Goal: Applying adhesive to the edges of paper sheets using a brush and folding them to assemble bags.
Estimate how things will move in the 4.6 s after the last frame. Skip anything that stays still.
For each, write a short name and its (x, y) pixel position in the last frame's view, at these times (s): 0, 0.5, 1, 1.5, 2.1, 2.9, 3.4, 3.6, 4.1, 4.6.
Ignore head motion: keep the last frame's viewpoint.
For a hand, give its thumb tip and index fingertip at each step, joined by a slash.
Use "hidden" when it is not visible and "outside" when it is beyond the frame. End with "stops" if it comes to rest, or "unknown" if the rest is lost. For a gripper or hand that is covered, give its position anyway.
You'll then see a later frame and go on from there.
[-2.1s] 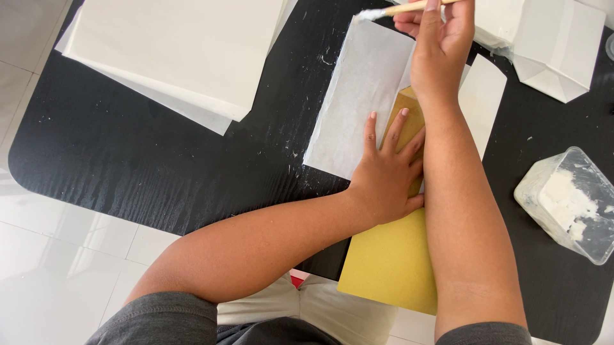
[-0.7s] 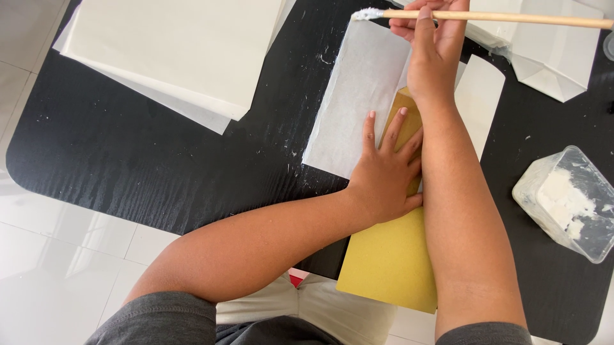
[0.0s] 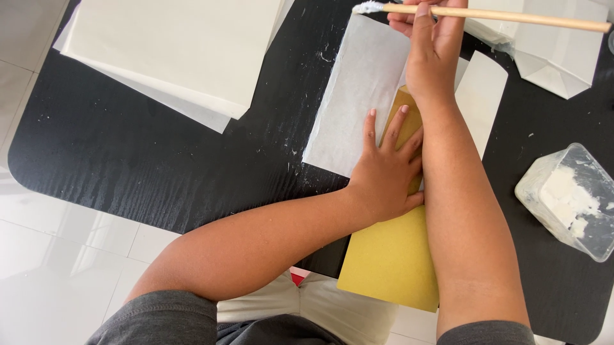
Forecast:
wooden-handled glue brush: (482, 14) (451, 7) (478, 14) (489, 20) (456, 29) (461, 25) (490, 25) (492, 26) (482, 25) (486, 28)
right hand: (427, 3)/outside (422, 2)/outside (424, 7)/(428, 2) outside/(440, 1) (433, 25)/(438, 32) (437, 18)/(449, 12) (444, 17)/outside (444, 11)/outside (437, 12)/outside (432, 19)/(450, 4)

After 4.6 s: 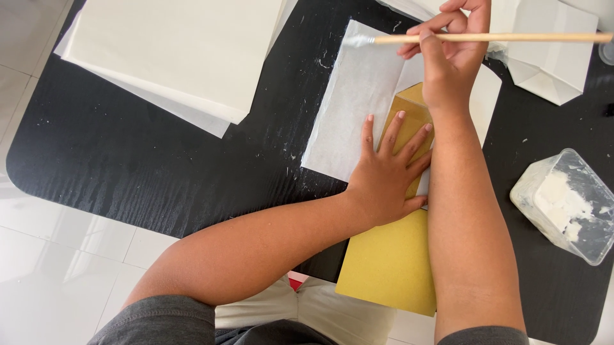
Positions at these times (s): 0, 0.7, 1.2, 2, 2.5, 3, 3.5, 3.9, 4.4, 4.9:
wooden-handled glue brush: (480, 37) (482, 36) (454, 39) outside outside outside stops
white paper sheet: (387, 92) (387, 92) (387, 92) (387, 92) (387, 92) (387, 92) (387, 92) (387, 92) (377, 114) (399, 125)
left hand: (432, 200)/(439, 146) (431, 201)/(438, 147) (434, 200)/(441, 147) (432, 205)/(440, 152) (433, 203)/(440, 150) (426, 195)/(437, 144) (404, 82)/(395, 47) (393, 55)/(394, 32) (390, 46)/(385, 29) (399, 40)/(399, 21)
right hand: (428, 28)/(445, 14) (426, 32)/(440, 16) (424, 44)/(440, 16) outside outside (457, 148)/(468, 113) (443, 143)/(457, 109) stops

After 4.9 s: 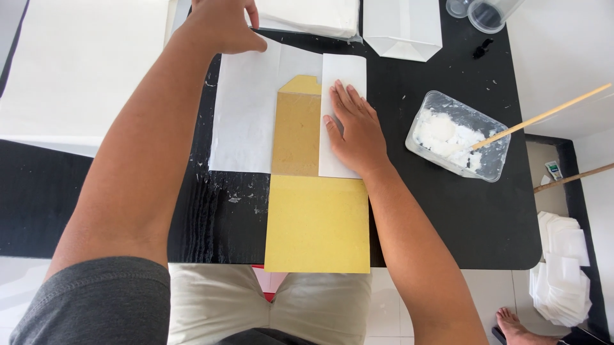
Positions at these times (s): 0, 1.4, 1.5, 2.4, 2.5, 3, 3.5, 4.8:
white paper sheet: (271, 110) (260, 110) (264, 111) (272, 111) (279, 102) (314, 114) (316, 114) (322, 110)
left hand: (256, 48)/(253, 34) (268, 166)/(253, 144) (268, 164)/(258, 143) (257, 148)/(231, 121) (264, 153)/(237, 122) (306, 167)/(309, 135) (317, 178)/(321, 141) (322, 50)/(326, 55)
right hand: (329, 117)/(332, 88) (330, 114)/(331, 88) (334, 115)/(331, 89) (341, 124)/(336, 86) (341, 124)/(336, 86) (350, 123)/(342, 80) (335, 115)/(342, 80) (311, 131)/(343, 80)

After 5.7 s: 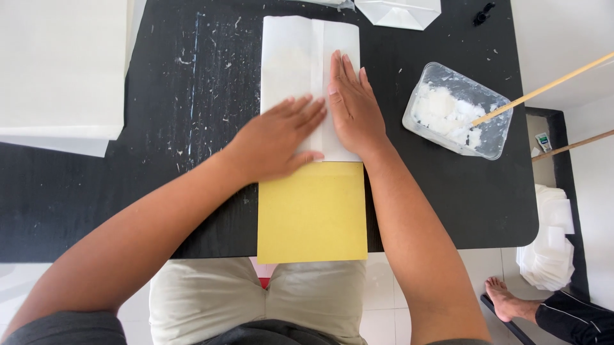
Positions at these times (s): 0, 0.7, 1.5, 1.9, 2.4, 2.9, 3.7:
wooden-handled glue brush: (539, 92) (539, 92) (539, 92) (539, 92) (539, 92) (539, 92) (553, 90)
left hand: (323, 156)/(327, 109) (331, 63)/(330, 29) (309, 194)/(317, 150) (334, 71)/(328, 31) (315, 201)/(321, 154) (338, 79)/(336, 41) (258, 168)/(273, 158)
right hand: (333, 86)/(333, 54) (344, 87)/(342, 56) (341, 92)/(341, 63) (346, 90)/(341, 63) (343, 94)/(340, 64) (362, 82)/(356, 60) (565, 86)/(563, 72)

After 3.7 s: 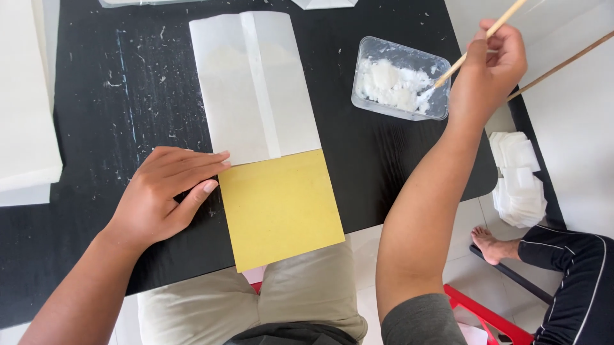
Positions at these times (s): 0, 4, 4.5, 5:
wooden-handled glue brush: (478, 44) hidden hidden (436, 45)
left hand: (212, 181)/(227, 167) outside outside outside

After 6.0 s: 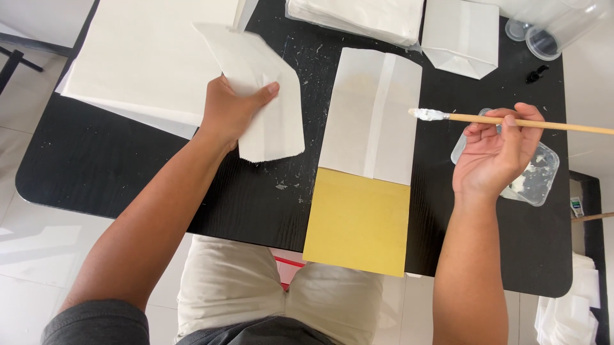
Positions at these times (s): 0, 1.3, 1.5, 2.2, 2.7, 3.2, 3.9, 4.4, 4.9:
wooden-handled glue brush: (518, 123) (437, 119) (439, 119) (417, 120) (418, 122) (401, 125) (464, 113) (488, 114) (495, 122)
small printed white paper bag: (264, 96) (363, 149) (359, 152) (346, 163) (342, 161) (342, 160) (372, 140) (395, 151) (387, 178)
left hand: (278, 86)/(263, 84) (308, 94)/(368, 109) (324, 92)/(370, 106) (343, 94)/(345, 104) (327, 103)/(320, 93) (327, 104)/(335, 93) (365, 82)/(362, 104) (383, 154)/(398, 136) (398, 150)/(382, 142)
right hand: (510, 119)/(518, 109) (438, 120)/(446, 117) (435, 121)/(444, 119) (409, 122)/(418, 119) (402, 124)/(410, 121) (396, 126)/(401, 122) (442, 116)/(448, 116) (460, 113)/(464, 115) (471, 129)/(465, 125)

